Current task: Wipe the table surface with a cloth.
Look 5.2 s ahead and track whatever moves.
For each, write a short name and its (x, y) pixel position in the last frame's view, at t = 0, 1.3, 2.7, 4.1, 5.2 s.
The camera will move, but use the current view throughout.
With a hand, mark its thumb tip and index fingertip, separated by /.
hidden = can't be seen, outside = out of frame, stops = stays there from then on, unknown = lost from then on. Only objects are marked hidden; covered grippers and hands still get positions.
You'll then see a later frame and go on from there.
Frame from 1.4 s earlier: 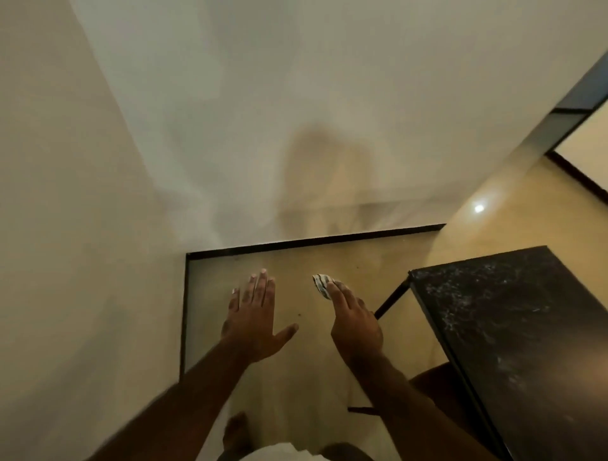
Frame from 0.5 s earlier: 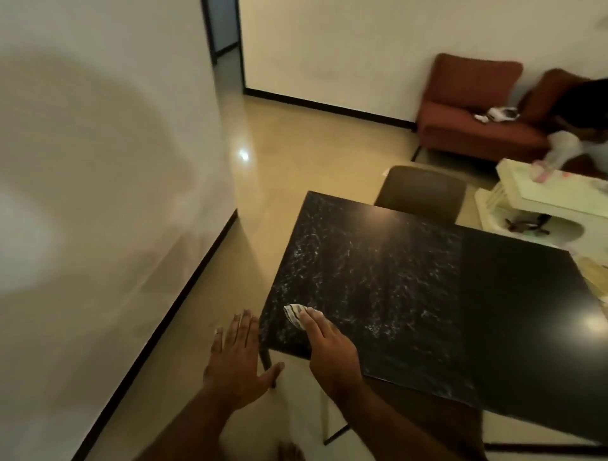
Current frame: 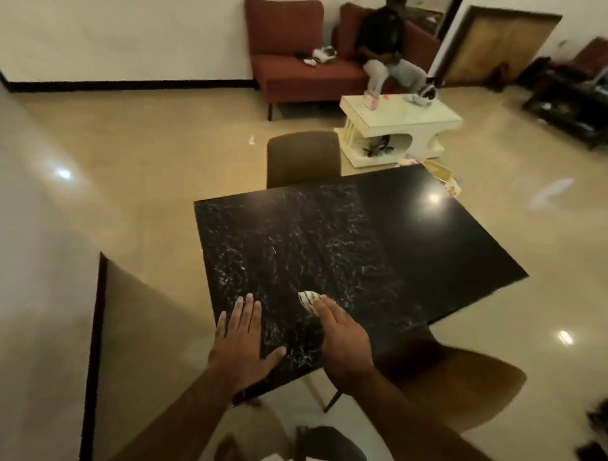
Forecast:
folded striped cloth: (311, 302) (402, 291) (410, 289) (371, 300) (376, 287)
left hand: (285, 344)/(255, 299) (365, 323)/(353, 282) (369, 330)/(350, 280) (347, 334)/(320, 281) (327, 350)/(300, 290)
right hand: (314, 332)/(317, 296) (382, 294)/(394, 278) (394, 289)/(404, 277) (359, 309)/(363, 287) (360, 294)/(369, 278)

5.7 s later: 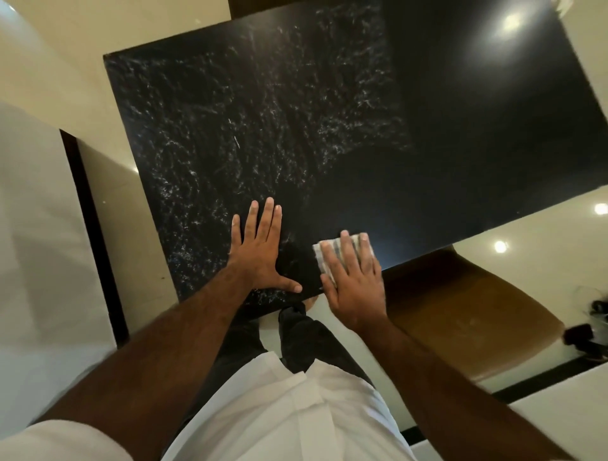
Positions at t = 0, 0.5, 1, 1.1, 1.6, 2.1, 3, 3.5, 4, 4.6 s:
folded striped cloth: (343, 258) (333, 191) (317, 231) (326, 231) (360, 165) (374, 111) (388, 98) (361, 103) (383, 95) (382, 74)
left hand: (305, 290)/(273, 207) (304, 290)/(273, 208) (321, 261)/(282, 204) (332, 252)/(310, 208) (377, 181)/(378, 147) (391, 128)/(393, 93) (408, 113)/(407, 81) (375, 120)/(381, 90) (398, 111)/(403, 79) (400, 88)/(404, 56)
right hand: (324, 275)/(331, 240) (310, 206)/(321, 175) (339, 216)/(343, 188) (359, 202)/(367, 176) (403, 167)/(432, 150) (413, 148)/(439, 125) (412, 155)/(440, 124) (412, 155)/(440, 123) (412, 124)/(436, 97) (412, 120)/(436, 93)

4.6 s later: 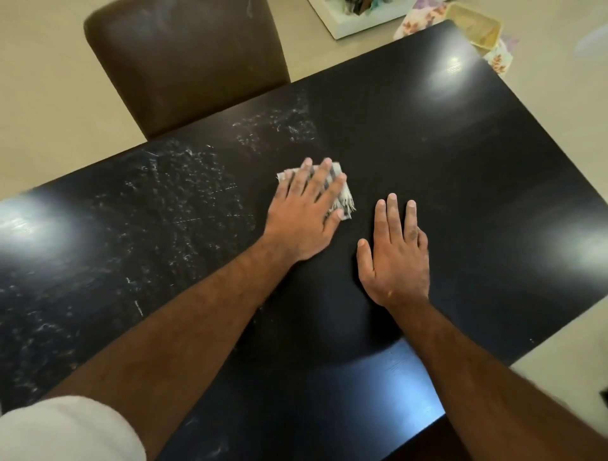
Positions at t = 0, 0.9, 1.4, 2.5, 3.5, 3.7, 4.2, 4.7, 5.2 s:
folded striped cloth: (316, 193) (332, 205) (273, 179) (253, 285) (231, 415) (205, 443) outside (213, 407) (228, 429)
left hand: (341, 208)/(340, 169) (354, 223)/(356, 187) (298, 191)/(293, 154) (278, 304)/(272, 258) (259, 441)/(260, 383) outside/(236, 411) outside/(120, 424) outside/(120, 423) outside/(121, 418)
right hand: (365, 241)/(388, 204) (364, 244)/(387, 206) (367, 244)/(388, 206) (300, 357)/(324, 311) (293, 391)/(313, 341) (250, 433)/(274, 374) outside/(239, 430) (187, 422)/(203, 376) (209, 438)/(227, 394)

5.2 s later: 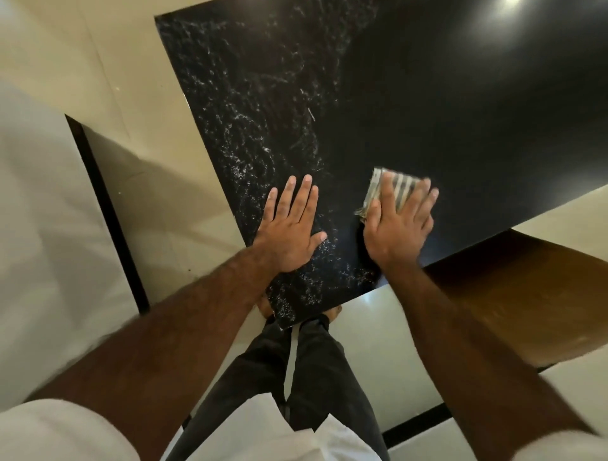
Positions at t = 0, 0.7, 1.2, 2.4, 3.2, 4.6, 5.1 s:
folded striped cloth: (391, 197) (390, 206) (355, 249) (334, 214) (340, 268) (304, 244) (276, 260)
left hand: (324, 229)/(310, 185) (328, 251)/(293, 180) (318, 277)/(296, 183) (314, 274)/(297, 182) (357, 271)/(347, 232) (320, 245)/(297, 210) (293, 260)/(262, 230)
right hand: (377, 202)/(392, 174) (377, 214)/(387, 185) (343, 263)/(349, 230) (320, 225)/(329, 194) (375, 222)/(380, 196) (359, 227)/(377, 195) (342, 239)/(353, 198)

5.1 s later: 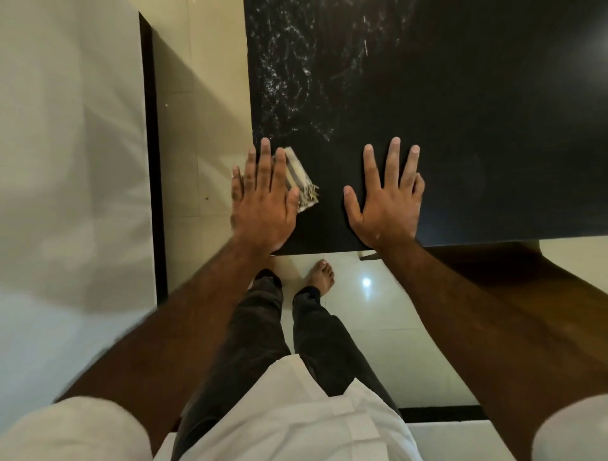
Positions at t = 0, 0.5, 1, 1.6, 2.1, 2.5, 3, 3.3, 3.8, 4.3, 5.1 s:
folded striped cloth: (278, 183) (313, 191) (317, 101) (288, 73) (326, 112) (281, 60) (357, 122) (351, 117) outside (397, 36) (401, 30)
left hand: (294, 188)/(274, 147) (327, 199)/(319, 156) (329, 105)/(316, 62) (295, 79)/(291, 34) (336, 123)/(347, 78) (291, 67)/(286, 24) (366, 133)/(374, 89) (331, 56)/(333, 19) (349, 6)/outside (347, 3)/outside outside
right hand: (351, 185)/(378, 145) (371, 183)/(396, 147) (364, 177)/(397, 148) (367, 175)/(400, 148) (366, 176)/(400, 147) (368, 173)/(402, 148) (370, 170)/(409, 146) (321, 131)/(366, 107) (385, 6)/outside (374, 48)/(404, 24) (378, 39)/(406, 19)

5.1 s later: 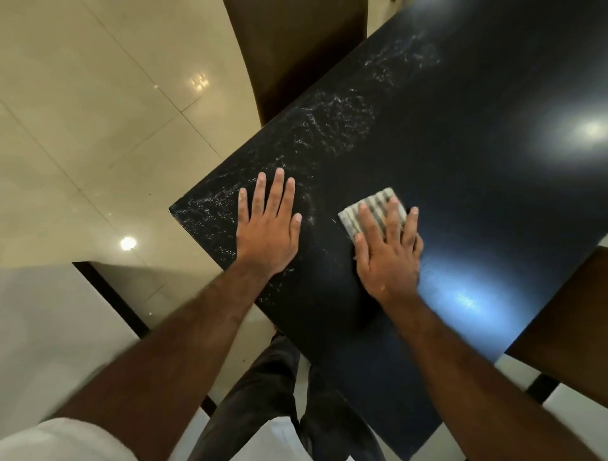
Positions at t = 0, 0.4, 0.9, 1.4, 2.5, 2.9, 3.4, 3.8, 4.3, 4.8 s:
folded striped cloth: (374, 219) (343, 149) (368, 203) (313, 198) (305, 264) (312, 265) (244, 243) (315, 269) (283, 228) (256, 272)
left hand: (295, 212)/(284, 177) (294, 210)/(280, 173) (292, 215)/(281, 172) (290, 223)/(277, 172) (278, 214)/(273, 173) (341, 265)/(322, 226) (263, 232)/(233, 199) (345, 266)/(326, 226) (307, 214)/(274, 185) (278, 264)/(250, 230)
right hand: (362, 236)/(370, 207) (327, 167)/(335, 138) (353, 221)/(363, 191) (298, 224)/(301, 193) (298, 287)/(299, 252) (363, 247)/(371, 218) (369, 248)/(382, 219) (374, 249)/(390, 221) (376, 248)/(392, 221) (380, 249)/(396, 223)

